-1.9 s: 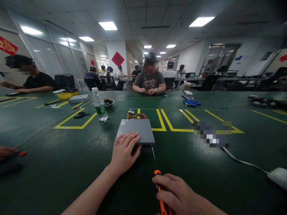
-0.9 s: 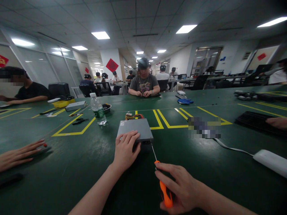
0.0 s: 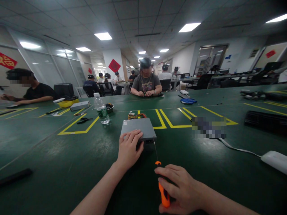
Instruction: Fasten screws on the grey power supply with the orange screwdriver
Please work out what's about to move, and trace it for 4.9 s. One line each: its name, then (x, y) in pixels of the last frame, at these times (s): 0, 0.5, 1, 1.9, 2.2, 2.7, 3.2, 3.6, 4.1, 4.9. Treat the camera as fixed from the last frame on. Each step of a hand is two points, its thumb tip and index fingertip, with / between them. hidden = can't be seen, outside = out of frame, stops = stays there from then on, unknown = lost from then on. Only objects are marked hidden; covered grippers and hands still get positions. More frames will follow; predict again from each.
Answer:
orange and black screwdriver: (160, 171) (164, 169) (167, 168) (162, 170) (158, 173) (156, 170) (151, 172) stops
right hand: (163, 213)/(157, 184) (167, 204)/(163, 184) (165, 181)/(165, 178) (163, 198)/(158, 182) (163, 205)/(157, 187) (158, 198)/(154, 183) (157, 214)/(151, 185) (157, 214)/(147, 190) (154, 209)/(149, 190) (154, 210)/(149, 193)

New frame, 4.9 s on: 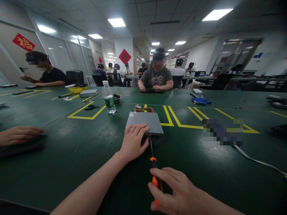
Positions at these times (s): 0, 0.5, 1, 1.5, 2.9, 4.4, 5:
orange and black screwdriver: (154, 167) (154, 167) (155, 166) (154, 166) (155, 166) (170, 167) (165, 167)
right hand: (155, 205)/(151, 188) (154, 205)/(152, 185) (157, 190)/(151, 187) (160, 192)/(151, 187) (156, 206)/(149, 184) (169, 193)/(165, 181) (166, 209)/(160, 175)

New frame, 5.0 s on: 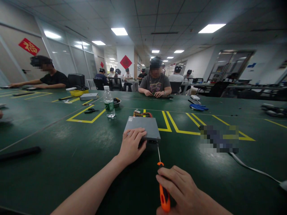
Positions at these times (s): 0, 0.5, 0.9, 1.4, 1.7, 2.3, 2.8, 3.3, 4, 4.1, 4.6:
orange and black screwdriver: (162, 173) (158, 173) (158, 173) (159, 173) (160, 173) (162, 173) (161, 172) (160, 173) (154, 172) (154, 172) (151, 173)
right hand: outside/(157, 180) outside/(154, 186) (157, 210)/(151, 187) (158, 210)/(152, 186) (158, 206)/(158, 192) (158, 209)/(156, 183) (157, 203)/(157, 185) (156, 212)/(156, 184) (156, 214)/(151, 187) (155, 214)/(150, 186) (149, 214)/(146, 188)

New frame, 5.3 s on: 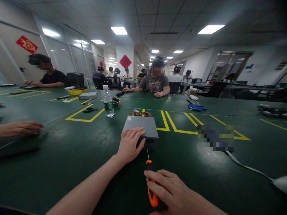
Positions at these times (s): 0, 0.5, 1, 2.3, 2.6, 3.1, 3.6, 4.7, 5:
left hand: (144, 139)/(146, 133) (130, 126)/(125, 122) (132, 130)/(128, 122) (144, 141)/(147, 136) stops
right hand: outside/(147, 186) (149, 210)/(147, 190) (149, 209)/(144, 189) (147, 213)/(142, 189) (149, 205)/(151, 196) (150, 210)/(150, 195) (149, 211)/(145, 193) (148, 210)/(145, 190) (149, 210)/(145, 189)

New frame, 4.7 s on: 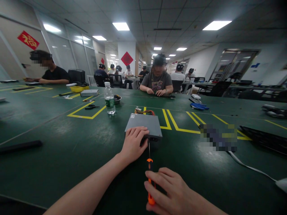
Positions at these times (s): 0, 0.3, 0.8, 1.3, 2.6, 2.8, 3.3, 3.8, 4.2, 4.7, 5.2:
orange and black screwdriver: (150, 168) (151, 168) (151, 168) (150, 167) (153, 169) (156, 168) (158, 166) (153, 168) (153, 168) (152, 168) (151, 169)
right hand: (150, 206)/(147, 187) (151, 207)/(147, 185) (151, 203)/(146, 185) (152, 191)/(146, 186) (150, 192)/(147, 179) (156, 186)/(151, 174) (159, 170)/(159, 169) (152, 160)/(149, 169) (153, 162)/(148, 171) (151, 161)/(146, 166) (151, 159)/(147, 165)

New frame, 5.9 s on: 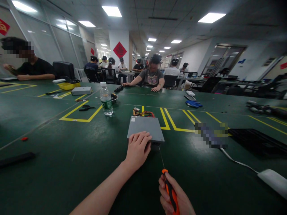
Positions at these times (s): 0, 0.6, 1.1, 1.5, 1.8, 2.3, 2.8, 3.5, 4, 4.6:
orange and black screwdriver: (168, 180) (170, 178) (170, 178) (170, 175) (169, 177) (169, 177) (170, 177) (171, 176) (170, 176) (161, 179)
right hand: (164, 171)/(160, 183) (167, 170)/(164, 178) (169, 170)/(163, 178) (166, 167)/(164, 173) (168, 167)/(163, 172) (168, 168)/(164, 172) (168, 166)/(165, 172) (170, 170)/(166, 177) (168, 170)/(166, 173) (160, 171)/(155, 176)

